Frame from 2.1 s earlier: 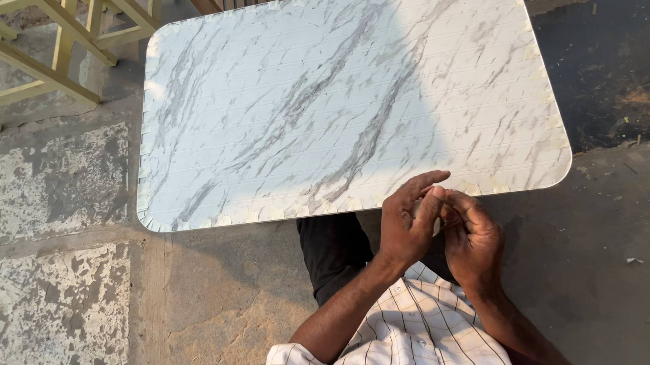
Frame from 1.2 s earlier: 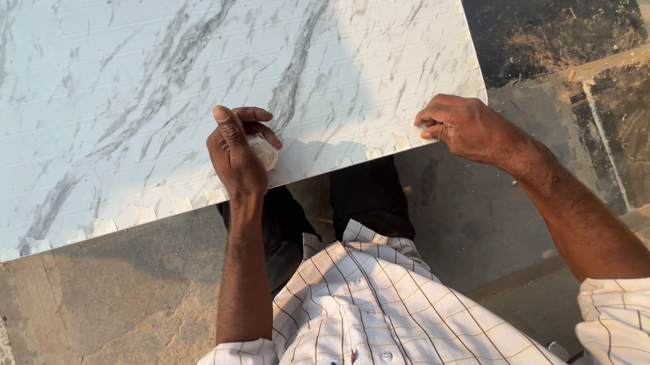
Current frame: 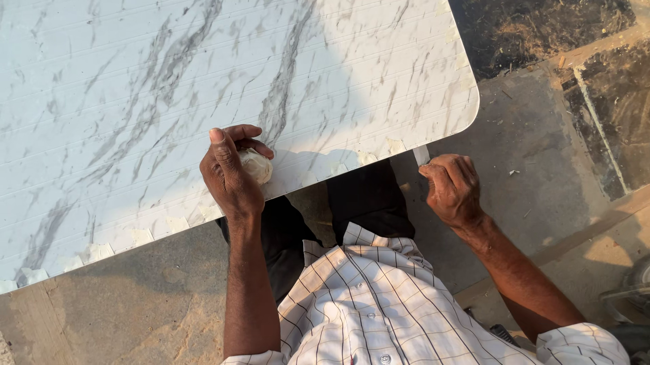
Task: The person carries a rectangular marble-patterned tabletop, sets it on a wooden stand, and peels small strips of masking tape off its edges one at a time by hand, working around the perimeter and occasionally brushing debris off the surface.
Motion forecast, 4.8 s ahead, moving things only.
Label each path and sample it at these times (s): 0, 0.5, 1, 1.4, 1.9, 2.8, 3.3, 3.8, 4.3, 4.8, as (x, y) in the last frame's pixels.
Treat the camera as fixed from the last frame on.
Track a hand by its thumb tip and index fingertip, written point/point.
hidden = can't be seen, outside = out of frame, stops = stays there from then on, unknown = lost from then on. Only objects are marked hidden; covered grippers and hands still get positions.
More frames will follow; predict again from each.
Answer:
crumpled ball of masking tape: (255, 166) (294, 177) (357, 194) (367, 190) (355, 200) (275, 158) (267, 159) (264, 165) (280, 186) (343, 211)
masking tape strip: (420, 155) (398, 179) (383, 199) hidden hidden hidden hidden hidden hidden hidden
masking tape strip: (395, 147) (395, 147) (395, 147) (395, 147) (395, 147) (399, 143) (403, 141) (407, 157) (347, 198) hidden
left hand: (214, 137)/(257, 137) (281, 182)/(281, 135) (332, 167)/(351, 154) (379, 204)/(366, 168) (335, 181)/(342, 152) (264, 136)/(261, 115) (264, 140)/(262, 118) (260, 145)/(260, 125) (304, 239)/(260, 151) (323, 181)/(344, 172)
right hand: (434, 164)/(424, 164) (434, 206)/(417, 191) (398, 205)/(389, 204) (392, 195)/(387, 195) (360, 217)/(360, 189) (397, 134)/(398, 132) (411, 134)/(401, 132) (430, 162)/(421, 167) (378, 236)/(355, 218) (372, 196)/(390, 182)

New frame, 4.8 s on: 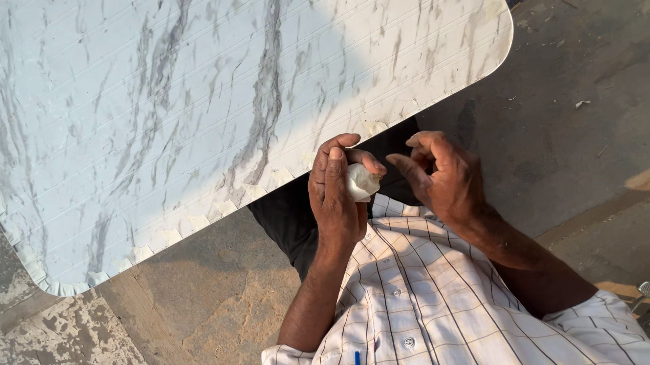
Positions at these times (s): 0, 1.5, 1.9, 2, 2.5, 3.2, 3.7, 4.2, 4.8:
crumpled ball of masking tape: (361, 182) (244, 137) (248, 140) (243, 143) (250, 139) (250, 139) (253, 140) (256, 130) (335, 148)
masking tape strip: (377, 127) (378, 119) (379, 119) (376, 115) (384, 116) (383, 116) (391, 125) (348, 155) (352, 142)
left hand: (334, 153)/(357, 140) (243, 123)/(241, 109) (210, 125)/(246, 114) (196, 135)/(245, 115) (217, 126)/(244, 107) (222, 127)/(247, 108) (222, 126)/(248, 109) (225, 130)/(249, 105) (316, 160)/(328, 124)
right hand: (396, 160)/(415, 141) (389, 111)/(387, 106) (385, 115)/(383, 107) (384, 114)/(381, 106) (389, 103)/(384, 104) (407, 144)/(403, 148) (395, 120)/(392, 125) (370, 177)/(360, 162) (359, 150)/(356, 143)

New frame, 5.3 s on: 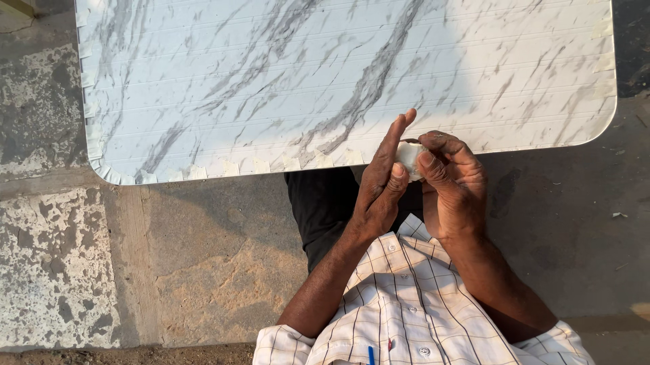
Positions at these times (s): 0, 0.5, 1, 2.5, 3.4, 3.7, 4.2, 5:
crumpled ball of masking tape: (409, 161) (391, 156) (313, 139) (285, 130) (286, 131) (281, 118) (342, 154) (357, 152)
masking tape strip: (424, 154) (424, 154) (424, 154) (433, 148) (434, 159) (388, 172) (369, 165) hidden
left hand: (401, 170)/(400, 116) (356, 127)/(356, 86) (299, 119)/(288, 88) (237, 118)/(283, 90) (241, 118)/(283, 92) (283, 123)/(279, 91) (335, 152)/(344, 126) (318, 136)/(336, 103)
right hand: (429, 156)/(429, 138) (421, 153)/(408, 140) (439, 138)/(436, 125) (434, 141)/(428, 136) (441, 168)/(438, 170) (392, 181)/(391, 174) (404, 176)/(379, 162) (345, 184)/(347, 161)

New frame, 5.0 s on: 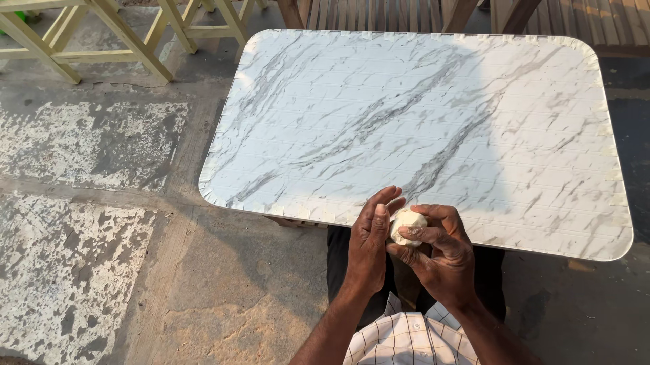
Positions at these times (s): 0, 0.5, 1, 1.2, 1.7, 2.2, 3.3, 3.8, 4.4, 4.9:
crumpled ball of masking tape: (407, 226) (360, 206) (335, 190) (335, 193) (337, 193) (338, 195) (379, 239) (391, 248) (369, 272) (329, 194)
masking tape strip: (431, 233) (431, 233) (440, 231) (441, 232) (442, 232) (446, 237) (412, 243) hidden hidden hidden
left hand: (381, 206)/(394, 187) (370, 198)/(377, 184) (327, 175)/(332, 156) (329, 174)/(333, 161) (331, 174)/(336, 162) (332, 176)/(338, 164) (393, 239)/(376, 207) (389, 247)/(384, 214) (337, 249)/(358, 233) (315, 182)/(311, 157)
right hand: (392, 252)/(399, 231) (447, 216)/(441, 198) (439, 232)/(436, 223) (445, 233)/(445, 228) (442, 225)/(439, 223) (447, 236)/(445, 236) (426, 257)/(422, 254) (417, 251)/(415, 250) (379, 284)/(381, 257) (409, 228)/(406, 215)

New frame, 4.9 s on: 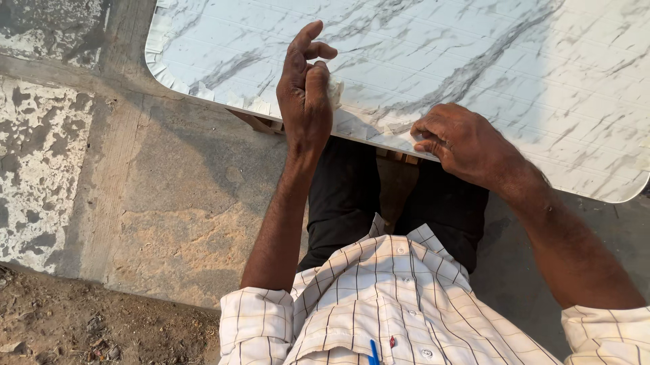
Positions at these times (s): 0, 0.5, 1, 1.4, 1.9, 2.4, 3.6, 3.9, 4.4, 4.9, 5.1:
crumpled ball of masking tape: (332, 93) (324, 92) (325, 96) (327, 96) (315, 84) (358, 167) (374, 158) (322, 130) (290, 84) stops
masking tape strip: (418, 145) (418, 150) (421, 153) (416, 159) (382, 166) (364, 176) hidden hidden hidden hidden hidden
masking tape strip: hidden hidden hidden hidden hidden hidden hidden (404, 141) (388, 140) (393, 134) (394, 148)
left hand: (316, 74)/(316, 36) (314, 68)/(324, 50) (315, 72)/(325, 57) (316, 68)/(330, 54) (297, 63)/(326, 58) (341, 149)/(352, 131) (392, 150)/(386, 123) (308, 99)/(310, 72) (258, 37)/(294, 68) (265, 39)/(299, 68) (265, 42)/(301, 71)
right hand: (416, 149)/(415, 134) (422, 146)/(418, 147) (421, 155)/(421, 151) (416, 161)/(425, 163) (383, 181)/(383, 171) (371, 186)/(369, 188) (365, 183)/(388, 153) (418, 139)/(415, 124) (386, 137)/(394, 131) (397, 146)/(394, 114) (397, 146)/(395, 147)

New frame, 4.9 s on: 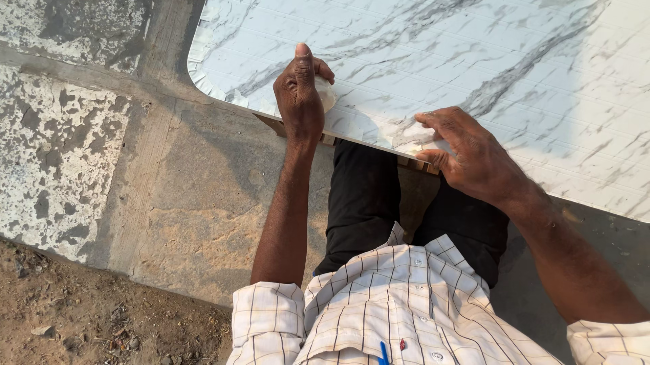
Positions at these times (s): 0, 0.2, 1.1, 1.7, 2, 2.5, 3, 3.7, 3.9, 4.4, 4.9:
crumpled ball of masking tape: (324, 96) (323, 97) (315, 126) (378, 178) (380, 200) (317, 148) (246, 59) (337, 105) (325, 108) hidden hidden
masking tape strip: (417, 145) (418, 159) (396, 189) (385, 182) hidden hidden hidden hidden hidden hidden hidden
masking tape strip: hidden hidden hidden hidden hidden (398, 139) (385, 135) (387, 157) (398, 120) (405, 153) (400, 164)
left hand: (298, 52)/(328, 79) (298, 55)/(330, 82) (280, 104)/(314, 93) (373, 161)/(376, 143) (360, 167)/(391, 144) (305, 116)/(323, 113) (222, 27)/(250, 40) (312, 69)/(335, 79) (315, 81)/(335, 88) (341, 89)/(358, 74) (347, 87)/(361, 77)
right hand: (421, 157)/(420, 125) (421, 157)/(419, 158) (427, 219)/(412, 204) (394, 189)/(391, 189) (374, 230)/(382, 187) (388, 151)/(386, 126) (381, 145)/(381, 128) (389, 161)/(397, 151) (403, 172)/(410, 132) (388, 162)/(405, 142) (404, 164)/(407, 165)

